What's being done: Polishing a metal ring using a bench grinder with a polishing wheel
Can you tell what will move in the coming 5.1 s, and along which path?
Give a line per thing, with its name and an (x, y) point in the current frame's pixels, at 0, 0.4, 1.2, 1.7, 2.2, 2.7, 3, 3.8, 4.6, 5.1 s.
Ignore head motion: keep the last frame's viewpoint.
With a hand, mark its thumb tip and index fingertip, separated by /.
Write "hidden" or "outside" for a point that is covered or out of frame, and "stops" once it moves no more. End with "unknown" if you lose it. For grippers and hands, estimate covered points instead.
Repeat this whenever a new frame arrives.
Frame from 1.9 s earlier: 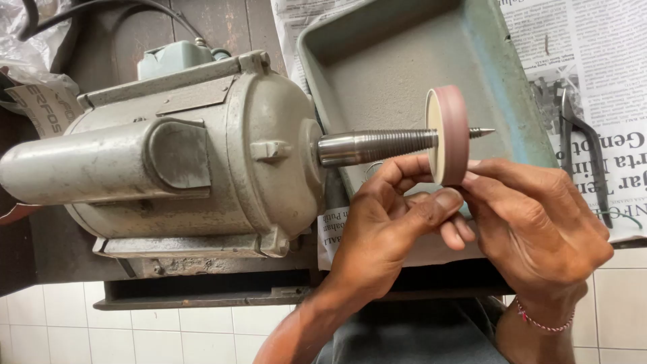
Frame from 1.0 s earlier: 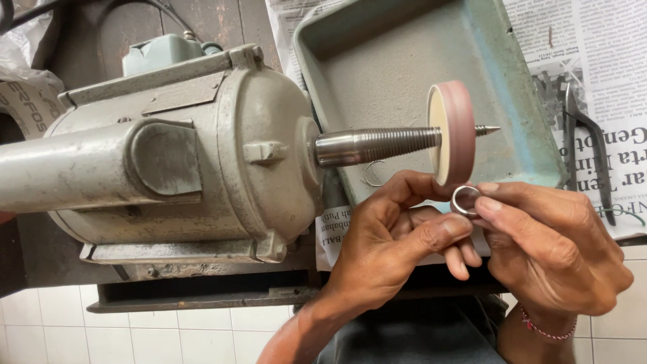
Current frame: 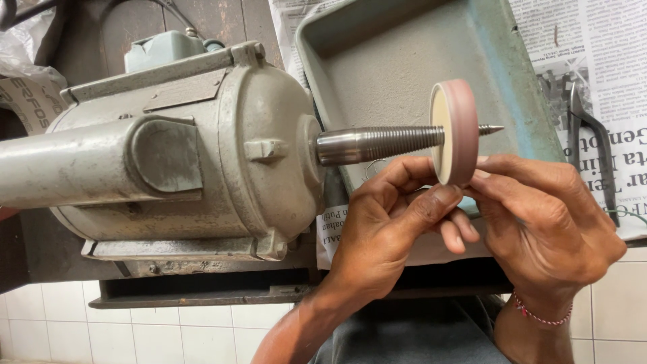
silver metal ring: hidden hidden (477, 215) (474, 216) (470, 214) (469, 199) (461, 190) hidden (457, 237) (445, 239)
left hand: (454, 191)/(461, 176) (451, 187)/(456, 170) (473, 241)/(467, 204) (473, 244)/(463, 206) (466, 239)/(468, 205) (473, 225)/(460, 198) (464, 205)/(458, 182) (455, 191)/(458, 168) (462, 264)/(452, 219) (446, 260)/(441, 228)
right hand: (473, 175)/(483, 180) (472, 174)/(483, 176) (509, 222)/(502, 221) (502, 225)/(499, 228) (504, 237)/(493, 227) (483, 212)/(495, 208) (482, 198)/(488, 188) (477, 174)/(482, 176) (478, 257)/(486, 244) (465, 258)/(468, 243)

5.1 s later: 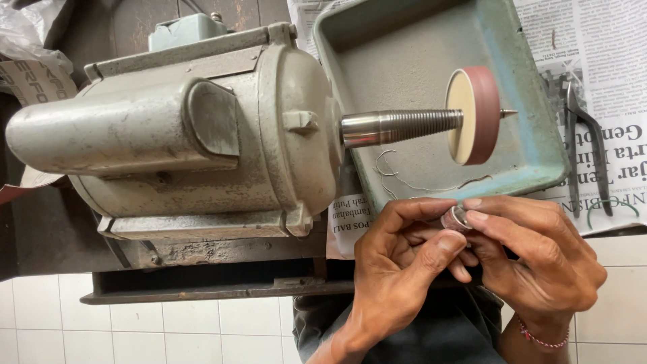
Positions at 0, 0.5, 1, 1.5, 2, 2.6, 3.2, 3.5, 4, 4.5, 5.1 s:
silver metal ring: (457, 217) (458, 221) (456, 223) (459, 228) (460, 224) (450, 173) (448, 166) (449, 164) (447, 160) (446, 158) (448, 181)
left hand: (457, 237)/(451, 209) (454, 239)/(449, 208) (447, 237)/(446, 206) (441, 238)/(446, 209) (446, 234)/(447, 211) (441, 185)/(439, 169) (438, 174)/(433, 161) (438, 172)/(435, 161) (439, 167)/(438, 158) (439, 162)/(438, 156) (439, 193)/(438, 172)
right hand: (478, 234)/(479, 220) (472, 239)/(476, 223) (471, 237)/(473, 219) (475, 237)/(475, 219) (474, 233)/(473, 215) (463, 173)/(467, 171) (457, 167)/(462, 169) (460, 165)/(462, 169) (466, 161)/(463, 164) (470, 158)/(463, 163) (459, 181)/(458, 174)

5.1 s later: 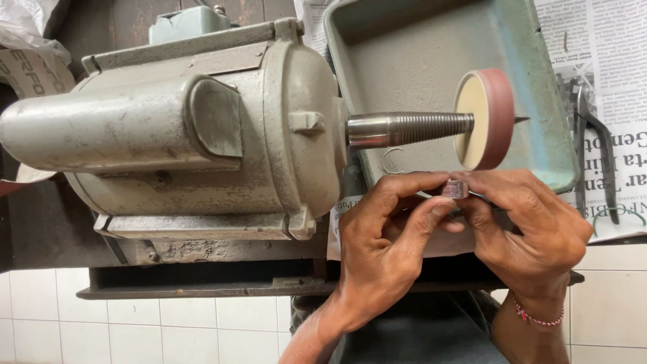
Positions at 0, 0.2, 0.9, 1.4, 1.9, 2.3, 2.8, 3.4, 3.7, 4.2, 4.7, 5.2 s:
silver metal ring: (456, 189) (456, 184) (454, 170) (452, 165) (450, 162) (451, 166) (451, 164) (450, 160) (451, 163) (461, 194) (458, 182) (455, 172)
green plastic tray: (450, 93) (450, 93) (450, 93) (450, 93) (450, 93) (450, 93) (450, 93) (450, 93) (455, 92) (474, 92) stops
left hand: (447, 201)/(446, 180) (445, 195)/(446, 176) (448, 180)/(443, 169) (448, 173)/(443, 164) (446, 171)/(442, 159) (445, 173)/(443, 164) (448, 173)/(442, 162) (449, 168)/(442, 158) (448, 170)/(442, 164) (452, 206)/(449, 186) (450, 193)/(445, 178) (450, 180)/(444, 168)
right hand: (467, 188)/(465, 181) (468, 184)/(468, 180) (470, 169)/(471, 171) (473, 167)/(467, 170) (474, 166)/(468, 171) (472, 171)/(467, 172) (473, 169)/(467, 168) (476, 167)/(470, 172) (476, 170)/(472, 178) (473, 200)/(472, 185) (472, 181)/(472, 179) (469, 173)/(470, 177)

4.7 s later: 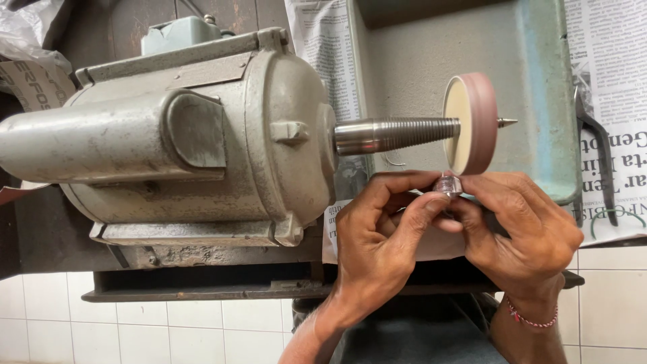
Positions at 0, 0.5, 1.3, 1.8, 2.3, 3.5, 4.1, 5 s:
silver metal ring: (449, 185) (446, 175) (446, 170) (448, 182) (447, 221) (450, 226) (456, 219) (460, 213)
green plastic tray: (463, 95) (463, 95) (466, 93) (468, 93) (472, 104) (480, 108) stops
left hand: (439, 197)/(435, 181) (439, 184)/(434, 172) (439, 178)/(432, 166) (436, 190)/(437, 177) (432, 231)/(436, 208) (452, 242)/(450, 207) (448, 233)/(448, 202) (455, 231)/(453, 200)
right hand: (463, 184)/(463, 182) (461, 175)/(462, 179) (459, 173)/(468, 185) (462, 183)/(465, 186) (456, 228)/(455, 208) (454, 233)/(458, 229) (471, 229)/(478, 208) (475, 223)/(477, 217)

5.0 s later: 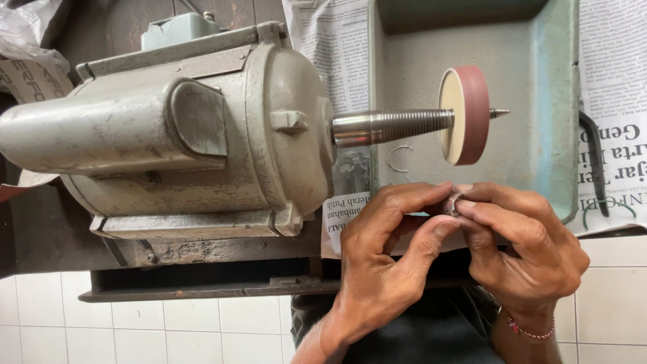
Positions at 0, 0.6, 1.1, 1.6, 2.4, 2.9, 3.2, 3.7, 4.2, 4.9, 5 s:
silver metal ring: (455, 204) (450, 195) (439, 172) (437, 166) (438, 161) (439, 189) (442, 214) (445, 193) (439, 173) (440, 167) (440, 166)
green plastic tray: (473, 104) (473, 104) (473, 104) (473, 104) (473, 104) (473, 104) (442, 107) (443, 101) stops
left hand: (449, 221)/(447, 191) (444, 208)/(439, 179) (431, 185)/(430, 161) (428, 178)/(426, 154) (428, 173)/(428, 151) (419, 203)/(416, 181) (406, 233)/(399, 211) (447, 212)/(437, 177) (443, 190)/(434, 162) (444, 182)/(437, 162) (441, 183)/(436, 164)
right hand: (470, 214)/(471, 208) (465, 206)/(462, 196) (454, 182)/(452, 184) (450, 174)/(450, 176) (451, 169)/(449, 176) (455, 202)/(450, 196) (460, 240)/(448, 219) (457, 198)/(454, 196) (461, 177)/(453, 181) (467, 174)/(453, 178) (468, 175)/(454, 179)

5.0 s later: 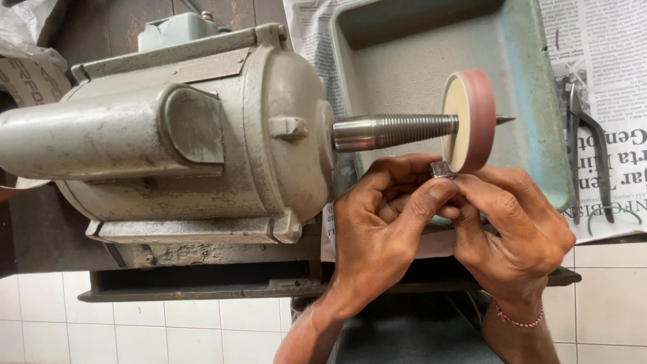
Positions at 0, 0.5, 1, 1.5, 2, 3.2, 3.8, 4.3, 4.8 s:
silver metal ring: (442, 170) (442, 170) (439, 170) (440, 169) (439, 166) (444, 185) (441, 174) stops
left hand: (443, 187)/(438, 168) (445, 185)/(439, 167) (440, 186)/(434, 162) (440, 184)/(435, 162) (437, 179)/(434, 160) (447, 205)/(434, 170) (442, 191)/(433, 160) stops

